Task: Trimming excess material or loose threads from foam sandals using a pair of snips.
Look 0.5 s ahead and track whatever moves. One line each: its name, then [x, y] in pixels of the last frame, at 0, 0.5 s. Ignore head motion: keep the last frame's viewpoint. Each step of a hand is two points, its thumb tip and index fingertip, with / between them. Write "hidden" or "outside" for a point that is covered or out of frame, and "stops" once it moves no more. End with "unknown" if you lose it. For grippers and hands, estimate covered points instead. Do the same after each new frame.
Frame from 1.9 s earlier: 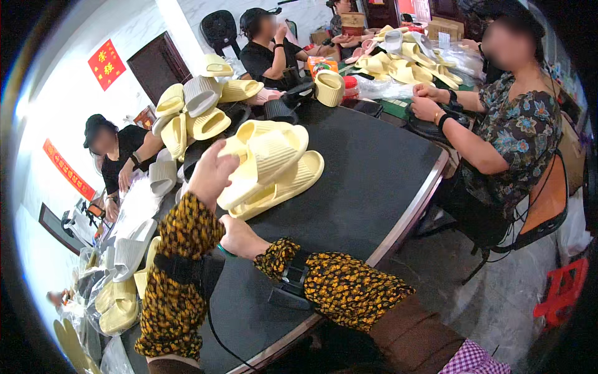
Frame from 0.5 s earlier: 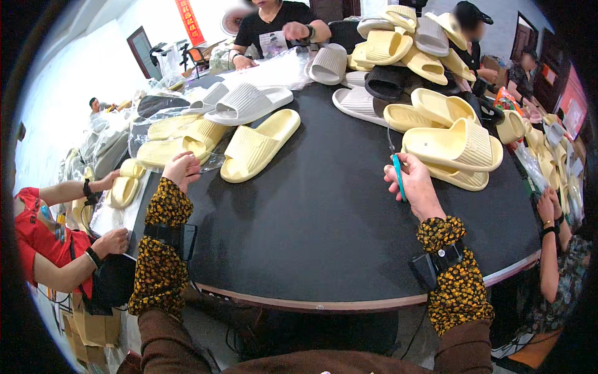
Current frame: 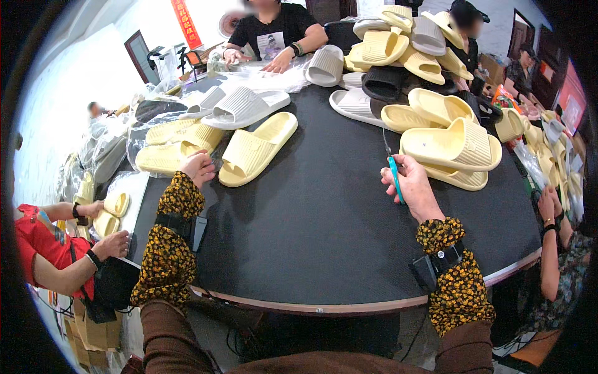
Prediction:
yellow foam sandal: [257, 149] [288, 143]
yellow foam sandal: [202, 138] [226, 142]
left hand: [207, 154]/[207, 151] [243, 143]/[256, 142]

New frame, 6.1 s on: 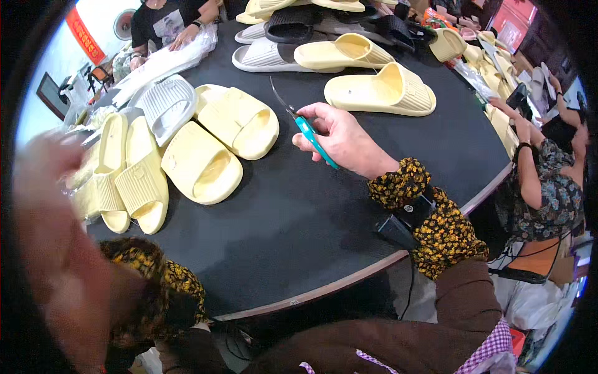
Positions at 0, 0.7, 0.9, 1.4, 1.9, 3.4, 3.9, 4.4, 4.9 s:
teal-handled snips: [305, 127] [306, 129] [306, 129] [299, 140] [277, 171] [276, 172] [278, 167] [294, 163] [288, 162]
thin plastic ties: hidden hidden hidden hidden [216, 155] [228, 167] [190, 243] [147, 338] hidden
left hand: [70, 243]/[48, 164] [229, 174]/[229, 156] [226, 173]/[224, 165] [224, 177]/[223, 178] [199, 149]/[205, 148] [211, 171]/[219, 168] [147, 254]/[154, 245] [127, 337]/[129, 333] [164, 334]/[157, 330]
right hand: [294, 140]/[295, 122] [297, 143]/[298, 124] [297, 142]/[297, 124] [291, 151]/[287, 143] [273, 184]/[267, 186] [273, 181]/[266, 192] [275, 174]/[275, 185] [288, 154]/[280, 167] [286, 157]/[279, 167]

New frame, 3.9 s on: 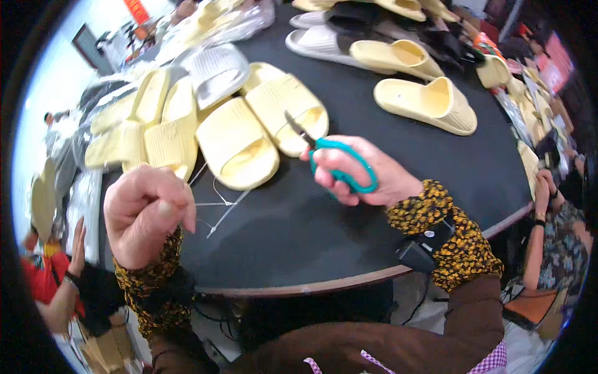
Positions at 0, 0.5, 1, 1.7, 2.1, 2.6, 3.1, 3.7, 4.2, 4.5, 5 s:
teal-handled snips: [322, 148] [338, 147] [333, 145] [336, 147] [334, 148] [328, 150] [327, 148] [353, 119] [381, 88] [427, 79] [370, 101]
yellow foam sandal: [285, 108] [285, 108] [285, 108] [285, 108] [285, 108] [285, 108] [285, 108] [299, 99] [332, 88] [283, 19] [209, 51]
yellow foam sandal: [236, 143] [236, 143] [236, 143] [236, 143] [236, 143] [236, 143] [236, 143] [267, 155] [332, 176] [319, 138] [286, 88]
thin plastic ties: [217, 203] [137, 293] hidden hidden hidden hidden hidden hidden hidden hidden hidden
left hand: [166, 205]/[175, 197] [117, 287]/[120, 284] [155, 292]/[149, 287] unknown
right hand: [318, 153]/[315, 165] [335, 137]/[322, 149] [333, 139]/[322, 148] [334, 150]/[324, 154] [333, 152]/[324, 157] [328, 155]/[319, 159] [322, 154]/[317, 160] [344, 124]/[334, 124] [373, 94]/[359, 86] [418, 84]/[409, 63] [355, 118]/[368, 84]

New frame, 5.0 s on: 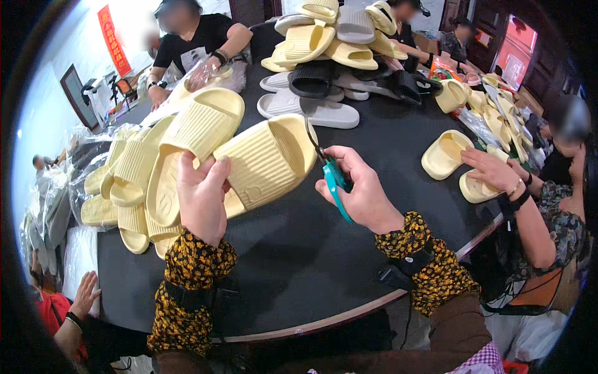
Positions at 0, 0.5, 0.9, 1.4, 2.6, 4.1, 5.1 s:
teal-handled snips: [329, 168] [316, 182] [317, 182] [316, 180] [365, 140] [338, 178] [406, 119]
yellow foam sandal: [194, 145] [194, 154] [203, 153] [223, 141] [260, 148] [248, 265] [373, 156]
yellow foam sandal: [259, 168] [260, 169] [268, 175] [274, 187] [294, 215] [299, 216] [426, 158]
left hand: [224, 158]/[210, 141] [227, 161]/[211, 144] [240, 168]/[220, 147] [252, 175]/[233, 152] [272, 198]/[275, 170] [238, 304]/[217, 253] [328, 125]/[319, 84]
right hand: [318, 185]/[326, 153] [316, 200]/[320, 174] [317, 197]/[321, 173] [317, 195]/[322, 173] [349, 147]/[359, 122] [332, 194]/[327, 180] [397, 129]/[405, 109]

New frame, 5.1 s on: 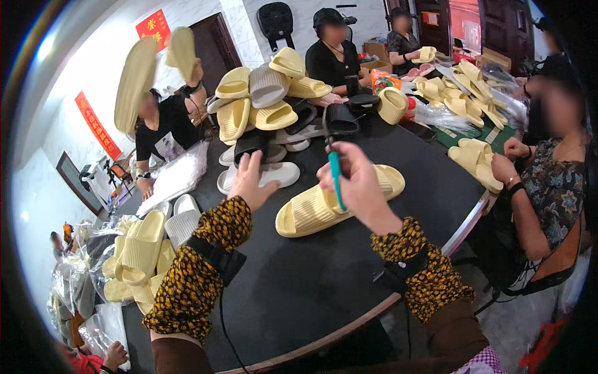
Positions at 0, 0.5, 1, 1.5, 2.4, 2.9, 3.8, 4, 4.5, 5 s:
teal-handled snips: [333, 159] [297, 235] [295, 238] [300, 224] [324, 212] [323, 204] [329, 204] [342, 201] [350, 192] [350, 187]
yellow foam sandal: hidden [233, 94] [242, 86] [236, 79] [337, 153] stops
yellow foam sandal: hidden hidden hidden hidden [298, 129] [355, 143] stops
yellow foam sandal: [233, 120] [233, 120] [233, 120] [233, 120] [233, 120] [242, 107] [301, 109] [331, 108] [349, 93] [342, 114]
left hand: [275, 185]/[257, 151] [249, 155]/[225, 132] [246, 111]/[238, 113] [235, 99]/[235, 97] [305, 142]/[304, 138] [256, 129]/[237, 98] [288, 128]/[291, 110] [314, 130]/[316, 109] [327, 109]/[330, 85] [301, 149]/[293, 124]
right hand: [325, 172]/[330, 148] [286, 245]/[287, 225] [287, 249]/[288, 233] [291, 230]/[291, 221] [311, 229]/[312, 195] [314, 213]/[308, 196] [314, 221]/[315, 190] [325, 218]/[324, 184] [330, 211]/[334, 174] [337, 197]/[337, 171]

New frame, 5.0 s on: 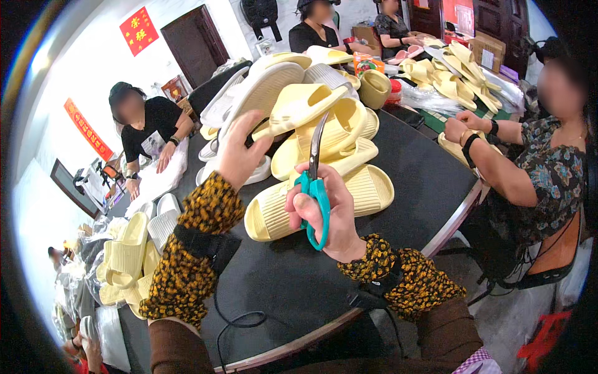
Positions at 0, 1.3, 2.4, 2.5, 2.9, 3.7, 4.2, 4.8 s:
teal-handled snips: [313, 184] [315, 184] [221, 257] [222, 253] [238, 233] [232, 255] [222, 290] [225, 290]
yellow foam sandal: [304, 105] [259, 128] stops
grey foam sandal: hidden [129, 276] [147, 255] [152, 255] [181, 230] [180, 238] stops
grey foam sandal: hidden [169, 268] [194, 271] [195, 271] [229, 257] [217, 250] stops
left hand: [270, 143]/[261, 117] [314, 216]/[308, 206] [159, 296]/[150, 286] [164, 293]/[155, 282] [190, 258]/[188, 243] [207, 285]/[208, 281] [188, 262]/[189, 260] [190, 265]/[191, 264]
right hand: [297, 196]/[299, 168] [300, 196]/[302, 171] [219, 272]/[213, 249] [220, 269]/[214, 247] [233, 247]/[231, 230] [228, 267]/[226, 251] [226, 302]/[225, 300] [229, 298]/[224, 303]

